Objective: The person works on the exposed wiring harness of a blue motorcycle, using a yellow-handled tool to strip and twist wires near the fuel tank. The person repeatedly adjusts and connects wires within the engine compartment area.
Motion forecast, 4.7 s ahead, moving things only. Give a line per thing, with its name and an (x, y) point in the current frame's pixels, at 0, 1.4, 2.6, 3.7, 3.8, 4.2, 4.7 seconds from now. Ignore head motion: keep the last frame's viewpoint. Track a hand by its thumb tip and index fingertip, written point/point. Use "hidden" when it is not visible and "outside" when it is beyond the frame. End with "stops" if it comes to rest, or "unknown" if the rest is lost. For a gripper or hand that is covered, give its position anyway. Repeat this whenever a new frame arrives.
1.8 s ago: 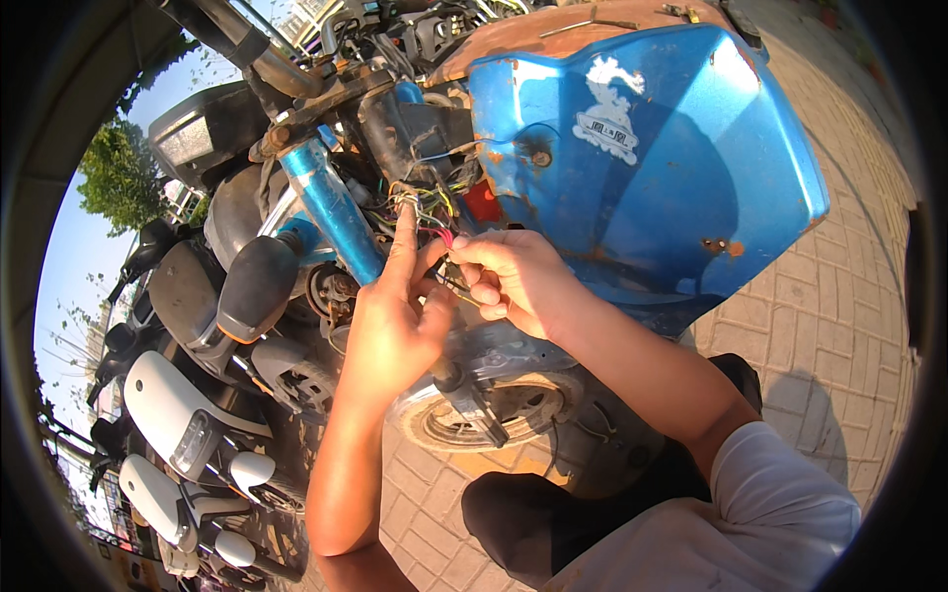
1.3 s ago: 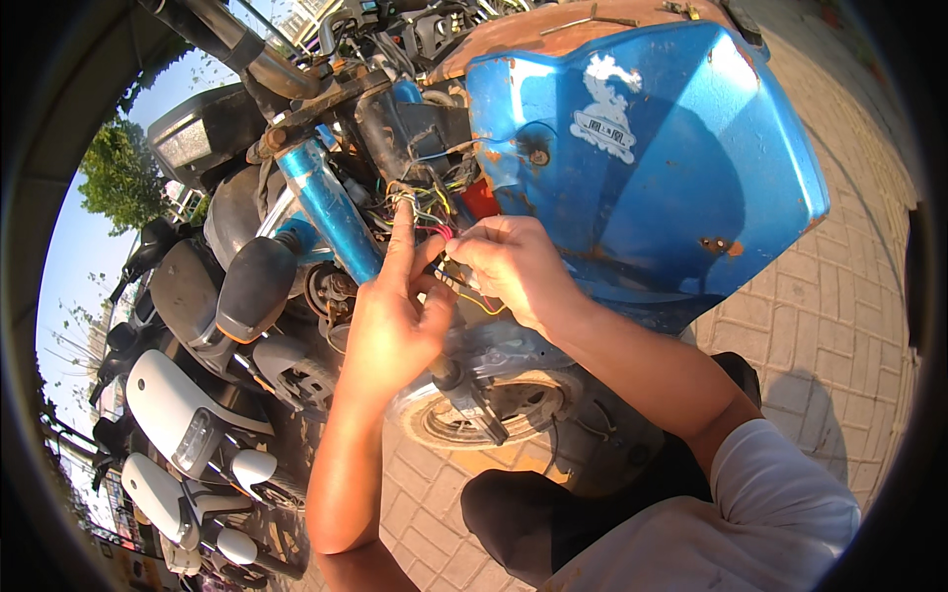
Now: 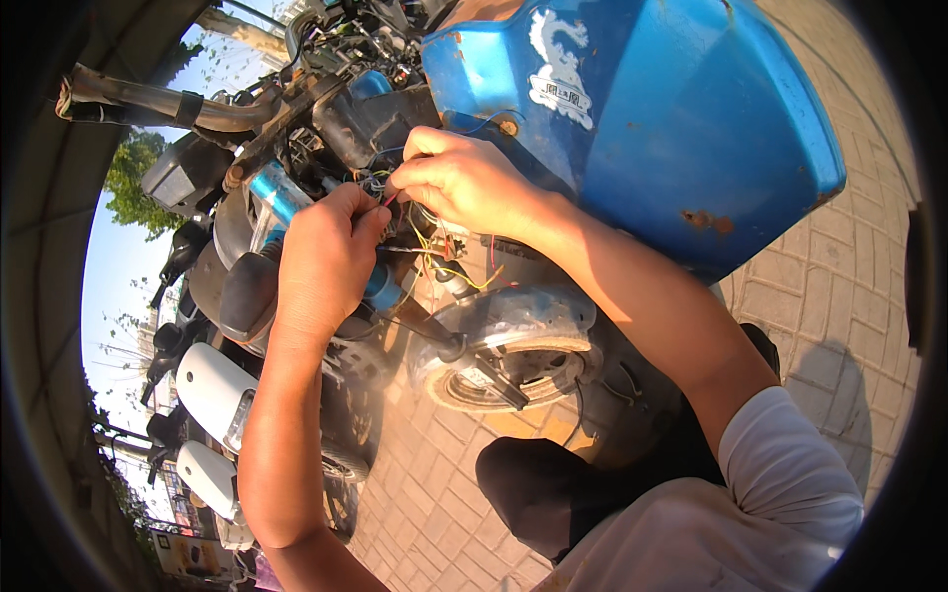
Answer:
black electrical tape roll: hidden hidden hidden (463, 338) (470, 334) (473, 315) (475, 308)
left hand: (381, 216)/(371, 220) (380, 226)/(364, 210) (534, 394)/(535, 391) (488, 376)/(424, 316) (490, 369)/(434, 316) (480, 354)/(420, 290) (481, 349)/(431, 304)
right hand: (401, 197)/(392, 189) (518, 273)/(519, 261) (662, 420)/(658, 415) (496, 377)/(478, 348) (499, 371)/(482, 340) (506, 347)/(486, 321) (500, 342)/(489, 318)

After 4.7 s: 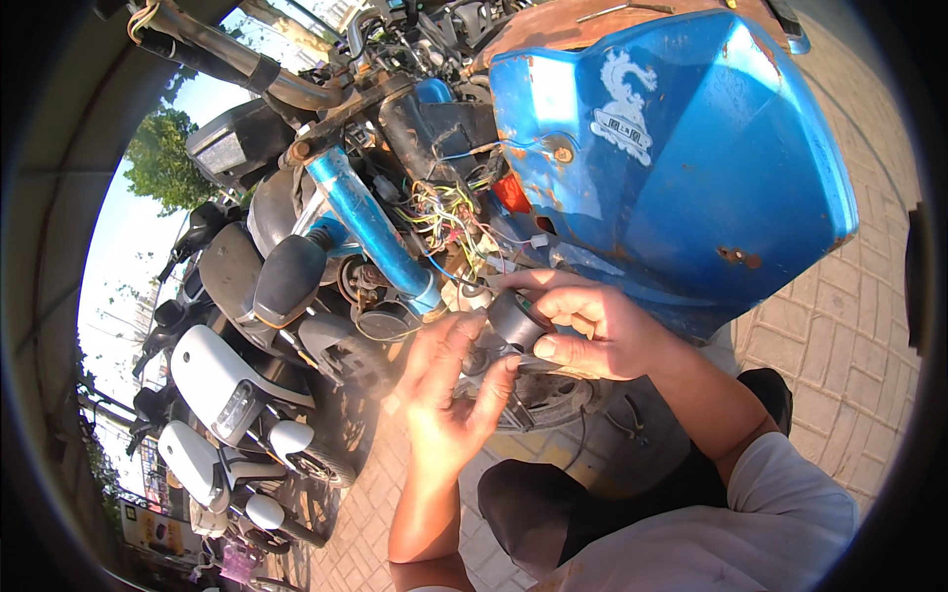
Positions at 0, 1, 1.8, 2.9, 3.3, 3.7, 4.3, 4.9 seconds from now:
multicolored wiring harness: (447, 216) (447, 216) (435, 226) (424, 220) (424, 219) (429, 206) (428, 243) (430, 215)
black electrical tape roll: (518, 321) (536, 315) (510, 253) (428, 265) (432, 264) (462, 232) (427, 224) (452, 261)
left hand: (519, 361)/(477, 312) (494, 349)/(496, 330) (430, 266)/(420, 244) (408, 238)/(408, 223) (405, 243)/(405, 232) (406, 256)/(412, 243) (422, 241)/(415, 226) (413, 246)/(404, 242)
right hand: (539, 356)/(529, 332) (533, 354)/(532, 318) (538, 236)/(507, 242) (445, 232)/(422, 261) (449, 242)/(427, 263) (481, 230)/(461, 241) (417, 206)/(413, 213) (443, 251)/(438, 268)

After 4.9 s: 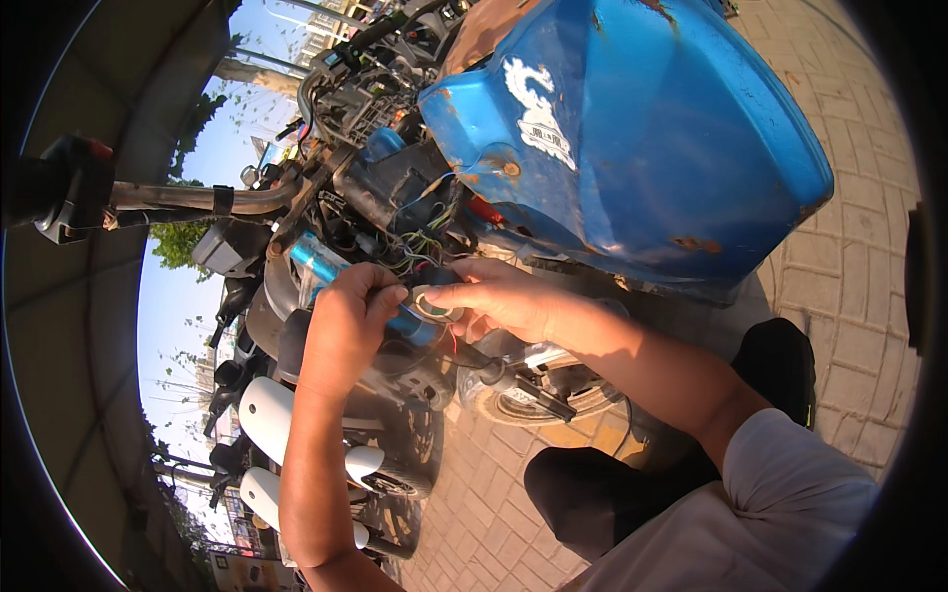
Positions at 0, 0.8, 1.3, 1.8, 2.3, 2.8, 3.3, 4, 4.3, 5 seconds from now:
multicolored wiring harness: (421, 249) (429, 287) (419, 250) (422, 238) (411, 242) (417, 235) (420, 222) (423, 238) (419, 243) (412, 269)
black electrical tape roll: (434, 296) (398, 263) (424, 300) (430, 271) (398, 255) (399, 267) (424, 255) (409, 273) (422, 294) (420, 234)
left hand: (397, 292)/(390, 289) (401, 298)/(395, 291) (397, 287)/(384, 283) (398, 310)/(398, 301) (391, 276)/(385, 266) (381, 259)/(370, 257) (395, 304)/(400, 294) (390, 256)/(384, 253) (389, 272)/(382, 269) (407, 271)/(398, 263)
right hand: (420, 292)/(427, 302) (398, 264)/(395, 246) (425, 316)/(445, 305) (419, 269)/(440, 269) (414, 261)/(421, 252) (401, 293)/(413, 279) (423, 258)/(431, 258) (425, 283)/(434, 280) (412, 297)/(425, 297) (436, 279)/(429, 233)

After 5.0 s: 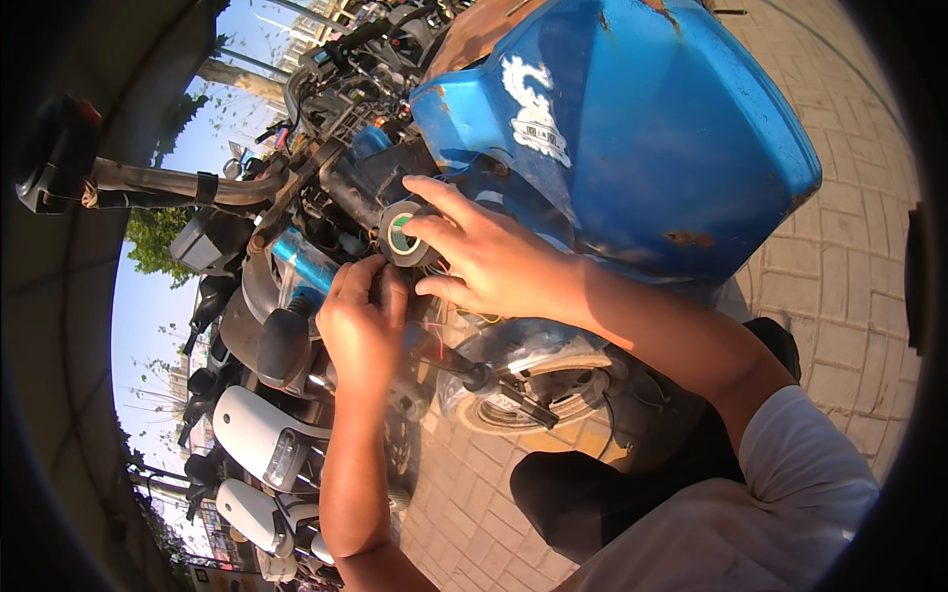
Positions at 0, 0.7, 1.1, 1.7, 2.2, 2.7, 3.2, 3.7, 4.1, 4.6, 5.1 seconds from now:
multicolored wiring harness: (397, 269) (410, 258) (409, 258) (411, 255) (416, 250) (434, 271) (439, 266) (437, 269) (419, 265) (400, 261) (365, 232)
black electrical tape roll: (407, 232) (602, 388) hidden hidden hidden hidden hidden hidden hidden hidden hidden
left hand: (392, 271)/(382, 263) (390, 276)/(375, 290) (397, 285)/(385, 292) (419, 348)/(374, 325) (417, 297)/(386, 264) (428, 264)/(433, 242) (428, 259)/(435, 245) (426, 257)/(433, 244) (380, 353)/(371, 342) (311, 367)/(308, 363) (238, 359)/(234, 335)
right hand: (423, 279)/(416, 232) (621, 407)/(612, 392) (695, 391)/(692, 392) (521, 329)/(516, 308) (455, 262)/(458, 255) (458, 279)/(463, 290) (458, 274)/(464, 289) (463, 280)/(463, 289) (503, 330)/(493, 321) (430, 291)/(427, 283) (376, 284)/(380, 273)

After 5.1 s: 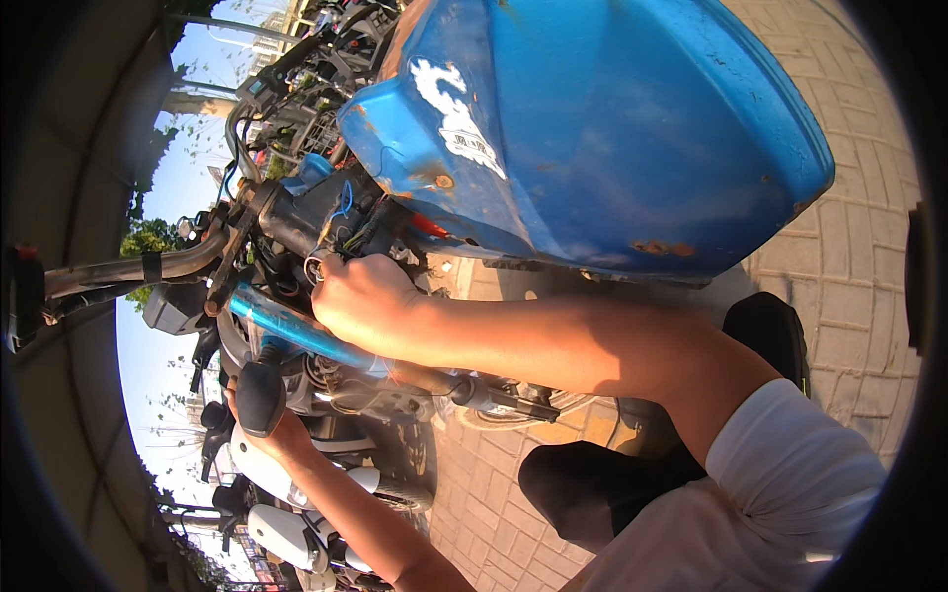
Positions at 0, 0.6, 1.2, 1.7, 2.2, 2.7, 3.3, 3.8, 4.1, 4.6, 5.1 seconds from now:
multicolored wiring harness: (324, 263) (316, 263) (344, 282) (334, 280) (306, 273) (307, 269) (305, 265) (313, 272) (301, 268) (316, 271) (287, 260)
left hand: (232, 402)/(226, 379) (253, 335)/(220, 315) (227, 338)/(212, 322) (241, 344)/(217, 321) (246, 337)/(213, 319) (247, 343)/(244, 342) (237, 319)/(243, 322) (238, 306)/(244, 319) (237, 304)/(244, 319) (242, 300)/(249, 310) (230, 312)/(241, 323)
right hand: (344, 316)/(346, 304) (326, 315)/(322, 302) (368, 351)/(379, 340) (332, 336)/(331, 333) (347, 338)/(345, 335) (317, 325)/(321, 318) (318, 333)/(316, 322) (347, 333)/(340, 328) (335, 331)/(332, 329) (350, 339)/(340, 341) (324, 312)/(309, 277)

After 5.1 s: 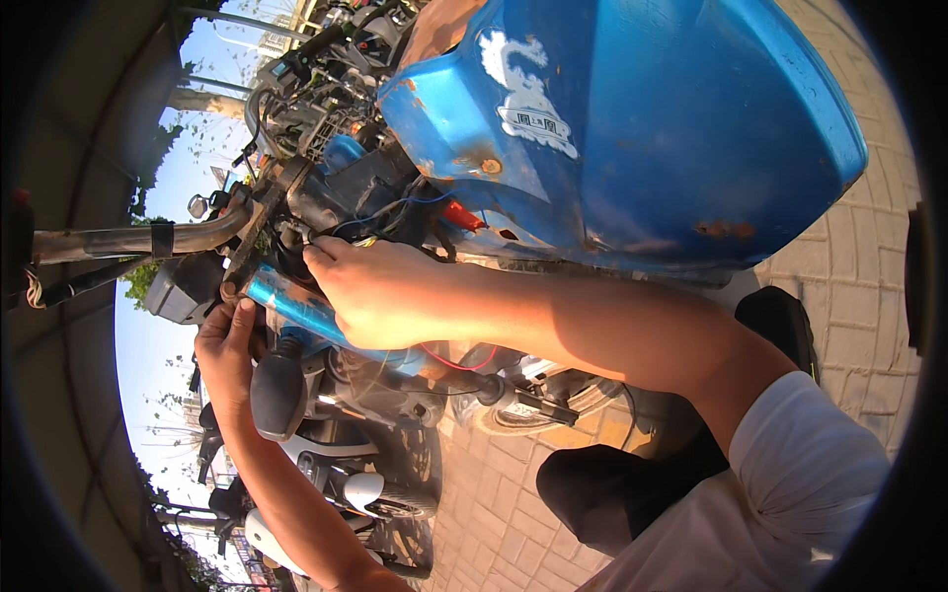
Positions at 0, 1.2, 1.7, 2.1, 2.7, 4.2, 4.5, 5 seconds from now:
multicolored wiring harness: (311, 246) (393, 303) (380, 297) (388, 313) (380, 299) (345, 260) (348, 262) (341, 255)
left hand: (242, 302)/(253, 315) (278, 331)/(234, 298) (270, 336)/(234, 296) (267, 333)/(228, 296) (261, 322)/(227, 295) (265, 334)/(232, 302) (282, 335)/(234, 301) (269, 333)/(229, 302)
right hand: (351, 302)/(334, 266) (278, 342)/(323, 305) (238, 322)/(265, 288) (226, 312)/(255, 282) (221, 321)/(260, 307) (293, 347)/(334, 328) (310, 353)/(343, 332) (293, 345)/(340, 323)

